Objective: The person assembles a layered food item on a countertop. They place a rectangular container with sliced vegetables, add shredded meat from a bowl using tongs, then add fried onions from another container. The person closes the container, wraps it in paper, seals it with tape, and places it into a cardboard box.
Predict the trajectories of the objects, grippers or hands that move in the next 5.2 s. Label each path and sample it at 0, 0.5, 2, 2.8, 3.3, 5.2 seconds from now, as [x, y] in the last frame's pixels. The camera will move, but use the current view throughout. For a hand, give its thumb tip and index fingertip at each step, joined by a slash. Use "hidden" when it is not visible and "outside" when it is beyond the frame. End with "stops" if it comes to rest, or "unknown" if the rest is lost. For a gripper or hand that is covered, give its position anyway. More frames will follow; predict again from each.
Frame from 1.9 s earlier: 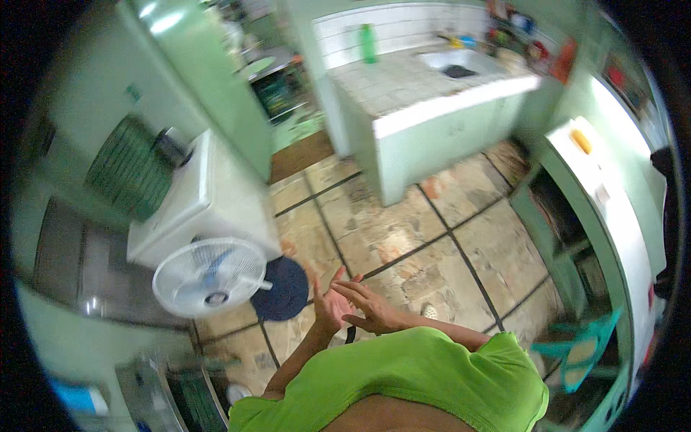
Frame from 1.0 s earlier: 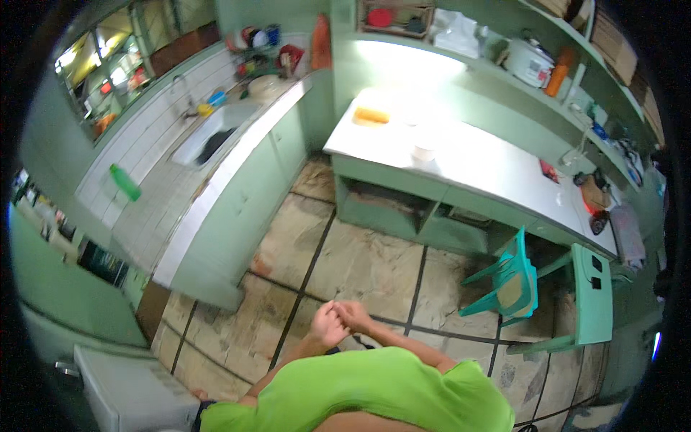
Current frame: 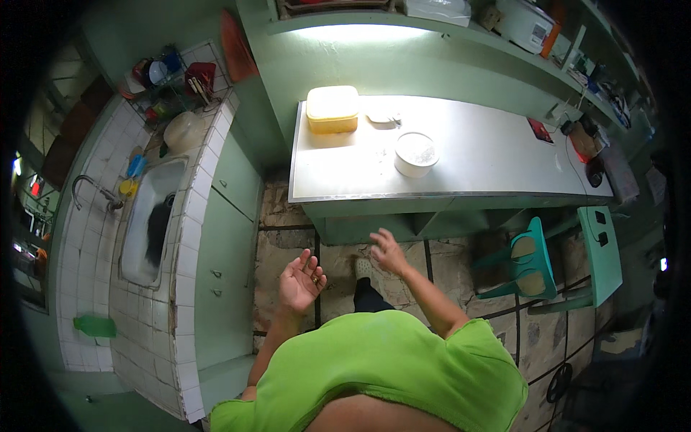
left hand: [297, 260]/[306, 251] [304, 187]/[311, 181] [321, 200]/[319, 189] [351, 126]/[345, 110] [352, 118]/[344, 110] [324, 182]/[310, 161]
right hand: [373, 248]/[372, 235] [370, 158]/[372, 156] [416, 163]/[417, 161] [355, 183]/[356, 181] [395, 118]/[394, 114] [411, 101]/[409, 97]

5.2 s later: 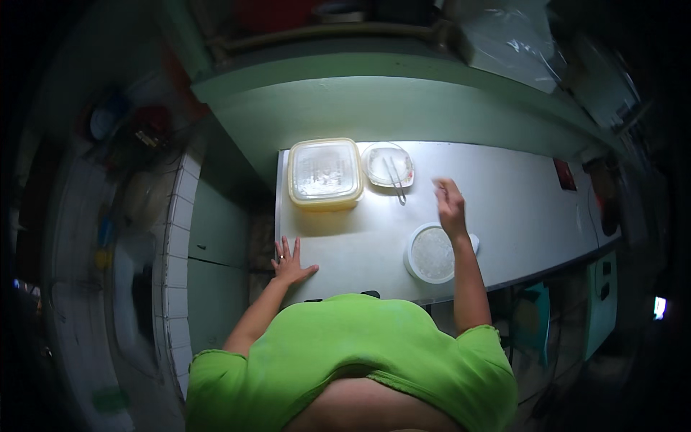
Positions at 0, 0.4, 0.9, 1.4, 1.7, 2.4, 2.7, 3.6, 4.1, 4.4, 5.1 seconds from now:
green scouring pad: hidden hidden hidden [137, 212] [141, 216] [284, 208] [426, 98] [299, 110] [207, 262] [166, 262] [121, 207]
left hand: [317, 269]/[297, 238] [305, 272]/[268, 252] [187, 271]/[165, 269] [129, 217]/[129, 217] [140, 215]/[136, 217] [272, 229]/[270, 204] [270, 256]/[265, 232] [277, 285]/[273, 271] [269, 323]/[264, 310] [245, 353]/[247, 349] [260, 396]/[268, 395]
right hand: [438, 190]/[435, 182] [315, 203]/[299, 191] [295, 246]/[290, 243] [279, 296]/[280, 293] [279, 298]/[282, 295] [281, 211]/[289, 193] [431, 89]/[439, 91] [297, 104]/[300, 95] [202, 257]/[195, 262] [155, 258]/[156, 259] [128, 360]/[133, 361]

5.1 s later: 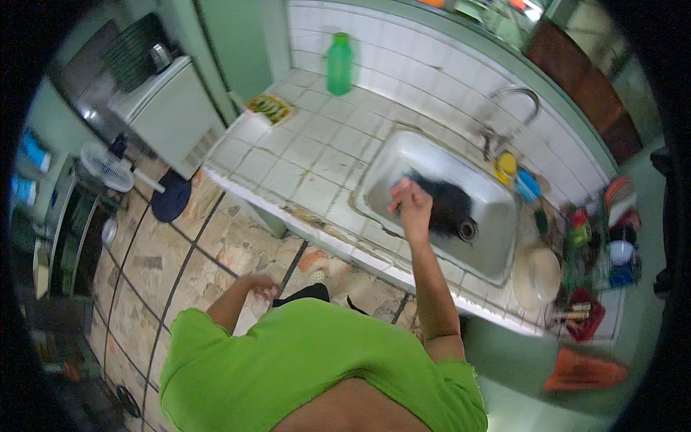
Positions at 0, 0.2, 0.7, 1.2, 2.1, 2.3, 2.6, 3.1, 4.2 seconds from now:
white takeout box of noodles with egg slices: [266, 110] [266, 110] [266, 110] [280, 133] [374, 421] [383, 425] [389, 429] outside outside
left hand: [279, 292]/[276, 294] [299, 206]/[315, 211] [237, 142]/[249, 141] [272, 136]/[289, 141] [395, 409]/[384, 413] [406, 419]/[395, 420] [411, 422]/[401, 420] outside outside
right hand: [396, 185]/[391, 191] [270, 254]/[262, 236] [259, 130]/[266, 106] [243, 165]/[249, 161] outside/[363, 425] outside/[371, 430] outside/[376, 430] outside outside

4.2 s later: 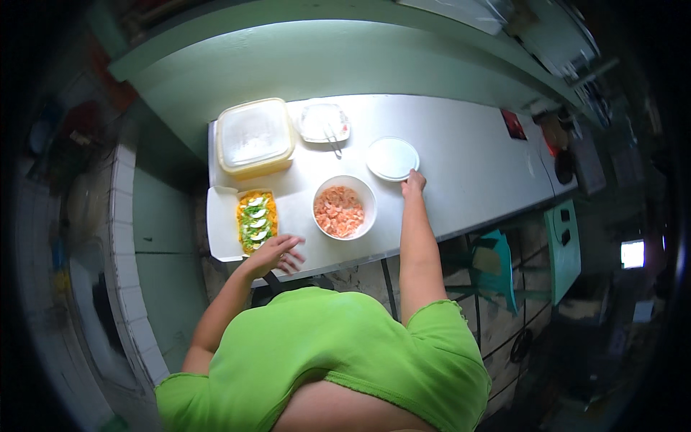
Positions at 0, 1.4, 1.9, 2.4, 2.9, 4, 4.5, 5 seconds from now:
metal tongs: [331, 138] [343, 216] [354, 209] [355, 208] [262, 210] [335, 215] [350, 212] [308, 217]
left hand: [296, 239]/[302, 242] [196, 276]/[200, 274] [223, 307]/[224, 309] [221, 289]/[224, 290] [221, 296]/[224, 296] [223, 285]/[224, 284] [221, 291]/[223, 291] [223, 295]/[224, 295]
right hand: [415, 166]/[417, 169] [366, 229]/[374, 226] [377, 219]/[382, 221] [385, 223]/[387, 220] [296, 217]/[295, 206] [354, 226]/[362, 226] [375, 226]/[380, 225] [346, 230]/[348, 227]

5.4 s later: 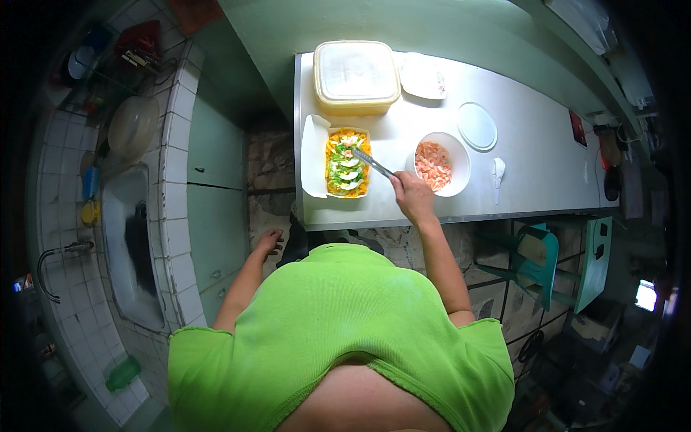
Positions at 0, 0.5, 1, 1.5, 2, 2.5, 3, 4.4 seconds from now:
metal tongs: [374, 164] [440, 171] [441, 168] [371, 184] [448, 172] [440, 168] [447, 165] [452, 175]
right hand: [393, 177]/[396, 178] [454, 188]/[457, 188] [460, 193]/[460, 191] [388, 200]/[391, 198] [462, 187]/[464, 188] [457, 183]/[459, 181] [459, 193]/[460, 188] [467, 188]/[469, 194]

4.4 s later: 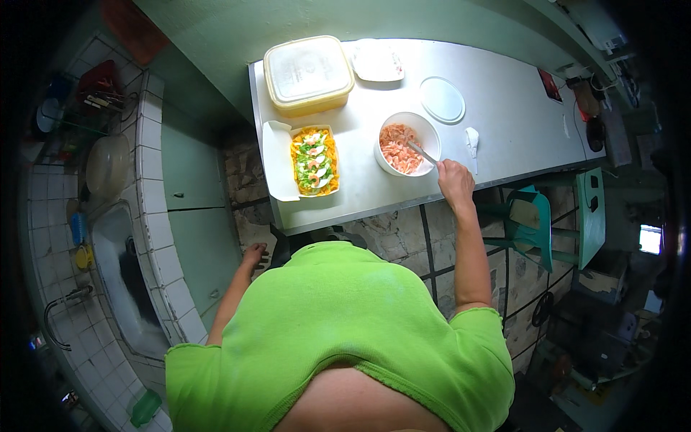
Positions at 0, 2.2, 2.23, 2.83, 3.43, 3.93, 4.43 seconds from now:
metal tongs: [423, 153] [346, 192] [345, 191] [340, 153] [333, 142] [336, 154] [335, 148]
left hand: [264, 244]/[266, 244] [266, 246]/[267, 247] [266, 247]/[267, 247] [264, 256]/[266, 256] [265, 261]/[267, 261] [252, 232]/[252, 228] [264, 254]/[265, 253]
right hand: [440, 164]/[444, 170] [372, 196]/[374, 194] [372, 196]/[374, 194] [363, 162]/[367, 162] [353, 149]/[358, 151] [357, 160]/[363, 160] [357, 155]/[362, 157]

